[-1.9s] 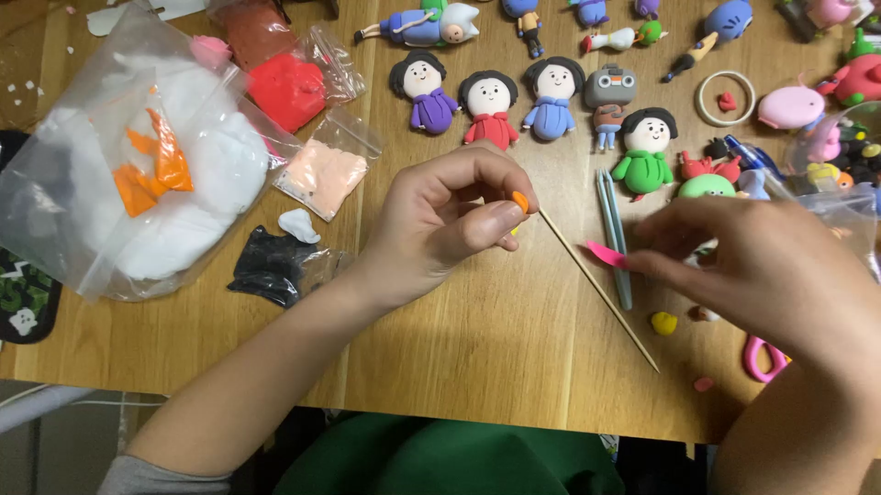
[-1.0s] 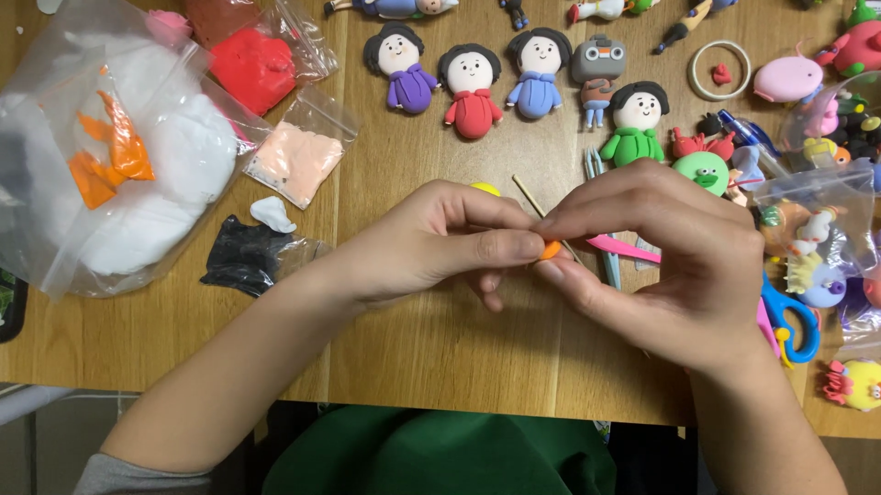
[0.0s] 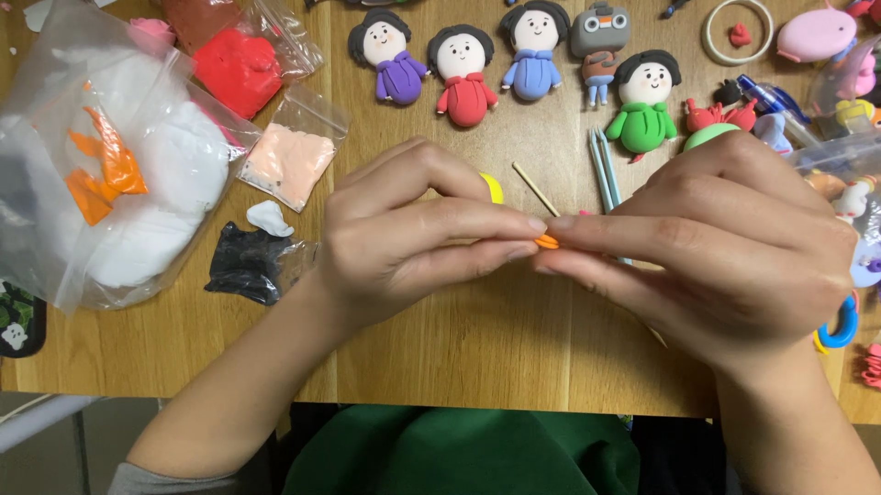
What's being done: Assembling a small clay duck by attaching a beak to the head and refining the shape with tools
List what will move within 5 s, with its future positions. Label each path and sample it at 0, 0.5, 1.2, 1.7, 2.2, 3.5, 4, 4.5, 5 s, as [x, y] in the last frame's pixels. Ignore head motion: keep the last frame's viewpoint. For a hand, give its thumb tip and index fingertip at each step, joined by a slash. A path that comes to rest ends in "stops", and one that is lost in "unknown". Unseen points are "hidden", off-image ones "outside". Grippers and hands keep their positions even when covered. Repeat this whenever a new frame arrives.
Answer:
small orange clay beak: [546, 242] [550, 251] [547, 256] [547, 257] [545, 252] [546, 253] [548, 255] [542, 263] [541, 257]
left hand: [529, 242]/[536, 217] [530, 254]/[536, 225] [532, 257]/[535, 232] [535, 257]/[537, 232] [538, 257]/[537, 232] [536, 258]/[539, 232] [535, 263]/[539, 232] [532, 269]/[536, 250] [536, 266]/[541, 257]
right hand: [536, 245]/[568, 223] [540, 252]/[564, 229] [549, 243]/[564, 231] [547, 243]/[566, 231] [548, 228]/[568, 229] [552, 251]/[569, 236] [552, 249]/[571, 229] [547, 262]/[565, 243] [545, 256]/[563, 245]

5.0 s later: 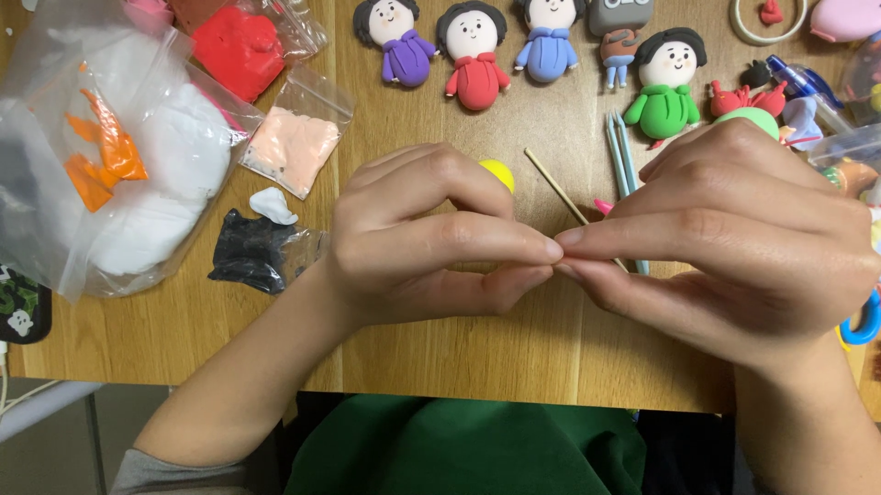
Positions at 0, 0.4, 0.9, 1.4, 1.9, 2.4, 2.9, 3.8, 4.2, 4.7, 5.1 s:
small orange clay beak: [554, 247] [553, 241] [555, 240] [556, 240] [562, 234] [559, 231] [558, 231] [558, 221] [554, 207] [585, 173] [586, 179]
yellow clay duck head: [497, 177] [497, 177] [497, 177] [497, 177] [497, 177] [497, 177] [497, 177] [497, 177] [497, 177] [497, 177] [475, 188]
left hand: [549, 257]/[554, 247] [537, 242]/[544, 233] [538, 245]/[557, 247] [539, 252]/[545, 211] [541, 245]/[546, 204] [537, 234]/[542, 206] [534, 242]/[541, 213] [544, 226]/[545, 199] [535, 210]/[534, 183] [498, 223]/[517, 95] [472, 214]/[485, 162]
right hand: [558, 246]/[578, 234] [555, 264]/[555, 224] [562, 247]/[554, 230] [579, 243]/[561, 233] [595, 222]/[566, 223] [578, 227]/[562, 221] [567, 240]/[562, 227] [565, 225]/[578, 210] [568, 213]/[549, 205] [591, 183]/[576, 165] [591, 187]/[577, 166]

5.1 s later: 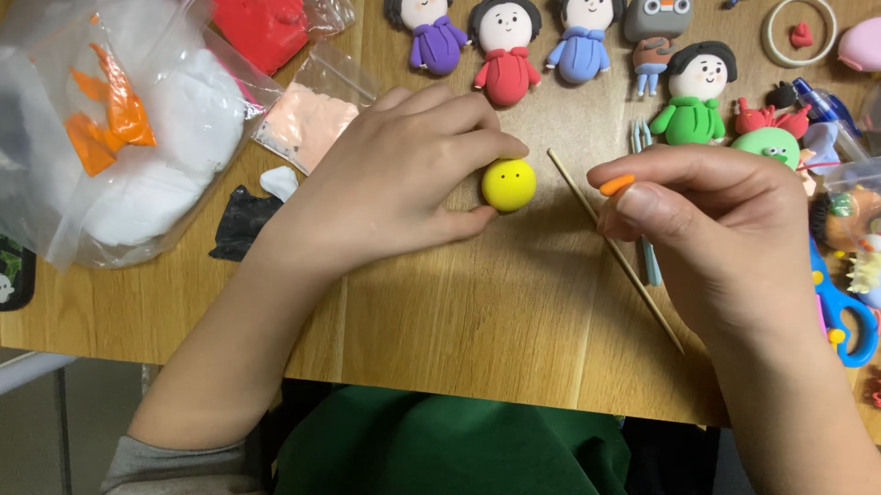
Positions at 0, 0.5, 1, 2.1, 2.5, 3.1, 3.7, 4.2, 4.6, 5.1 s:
small orange clay beak: [617, 184] [567, 190] [564, 186] [577, 159] [579, 161] [579, 178] [582, 181] [582, 184] [578, 183] [583, 173]
yellow clay duck head: [508, 184] [540, 131] [562, 154] [567, 135] [578, 143] [569, 152] [565, 165] [564, 167] [562, 175] [582, 158]
left hand: [495, 211]/[513, 159] [526, 158]/[549, 92] [526, 152]/[579, 123] [557, 181]/[571, 82] [569, 198]/[565, 98] [567, 182]/[541, 128] [563, 174]/[563, 133] [567, 167]/[562, 133] [577, 169]/[569, 133] [584, 235]/[598, 101]
right hand: [622, 193]/[608, 170] [571, 201]/[564, 186] [575, 194]/[563, 185] [609, 176]/[603, 165] [604, 189]/[639, 165] [579, 190]/[591, 166] [577, 199]/[593, 179] [590, 191]/[602, 175] [578, 195]/[586, 172] [645, 157]/[640, 154]

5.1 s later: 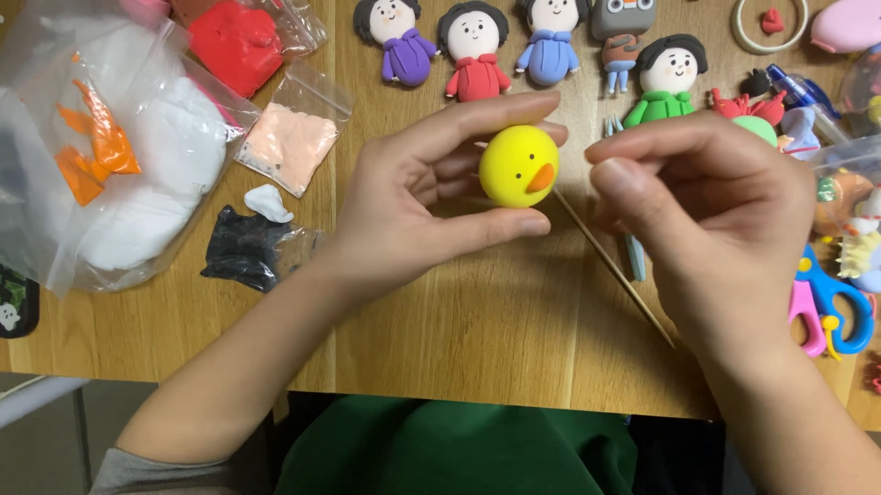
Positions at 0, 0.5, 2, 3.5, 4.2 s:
small orange clay beak: [541, 177] [540, 171] [543, 166] [570, 239] hidden
yellow clay duck head: [519, 166] [504, 168] [508, 160] [544, 220] [547, 224]
left hand: [547, 237]/[550, 106] [537, 187]/[529, 124] [542, 203]/[533, 110] [521, 258]/[574, 180] [526, 262]/[578, 182]
right hand: [606, 157]/[603, 153] [546, 194]/[553, 163] [574, 167]/[569, 152] [561, 241]/[581, 220] [558, 247]/[577, 227]

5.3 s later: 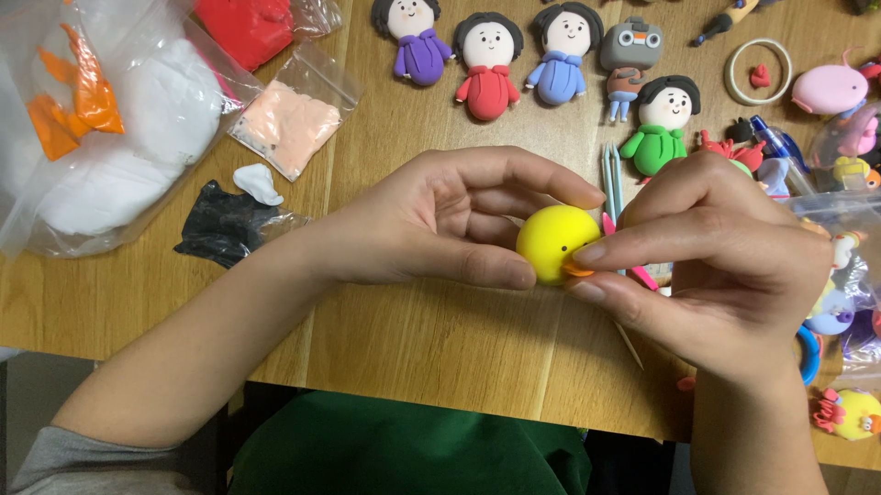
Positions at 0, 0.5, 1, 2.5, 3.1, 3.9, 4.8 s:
small orange clay beak: [578, 269] [591, 268] [616, 262] [577, 256] [575, 214] [578, 196] [571, 203]
yellow clay duck head: [557, 245] [558, 244] [556, 238] [554, 236] [547, 192] stops
left hand: [530, 280]/[592, 202] [530, 279]/[587, 201] [527, 279]/[583, 195] [525, 276]/[583, 194] [533, 249]/[558, 148] [551, 236]/[555, 148] [550, 235]/[559, 155]
right hand: [577, 277]/[595, 246] [585, 280]/[607, 246] [612, 269]/[634, 239] [583, 283]/[612, 219] [610, 240]/[627, 211] [581, 204]/[583, 198] [575, 212]/[574, 209]

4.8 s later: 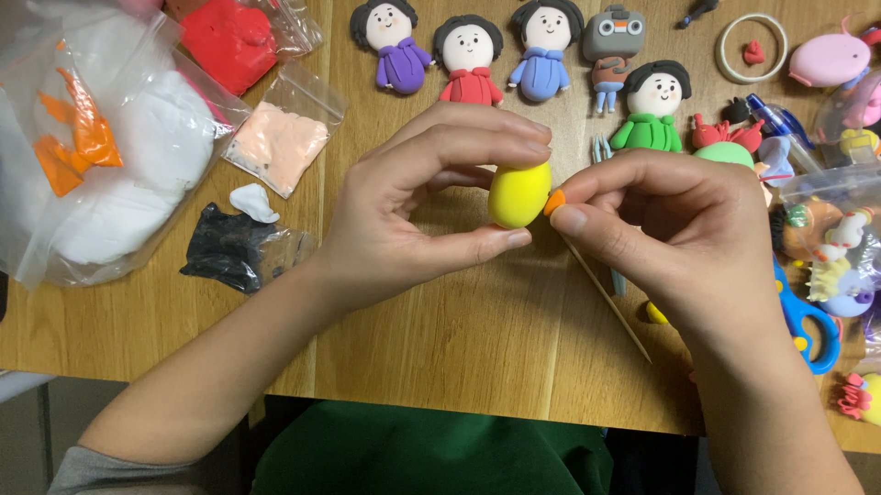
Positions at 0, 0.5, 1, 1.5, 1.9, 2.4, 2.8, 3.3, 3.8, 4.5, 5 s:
small orange clay beak: [555, 202] [555, 201] [554, 200] [544, 177] [544, 192] [557, 211] [550, 193] stops
yellow clay duck head: [519, 193] [521, 194] [521, 196] [512, 161] [523, 176] [531, 193] [516, 183] [519, 189] stops
left hand: [532, 237]/[531, 156] [529, 235]/[535, 159] [528, 229]/[540, 167] [518, 227]/[524, 104] [520, 240]/[540, 124] [527, 252]/[549, 144] [524, 231]/[528, 140] [525, 231]/[535, 157] [528, 235]/[529, 150] [528, 235]/[533, 155] [529, 235]/[534, 159]
right hand: [559, 211]/[559, 208] [555, 212]/[555, 206] [555, 211]/[555, 207] [582, 193]/[585, 177] [585, 217]/[617, 180] [543, 232]/[592, 186] [558, 209]/[569, 193] [555, 199]/[562, 193] [559, 194]/[566, 191] [558, 195]/[560, 196] [553, 198]/[558, 196]

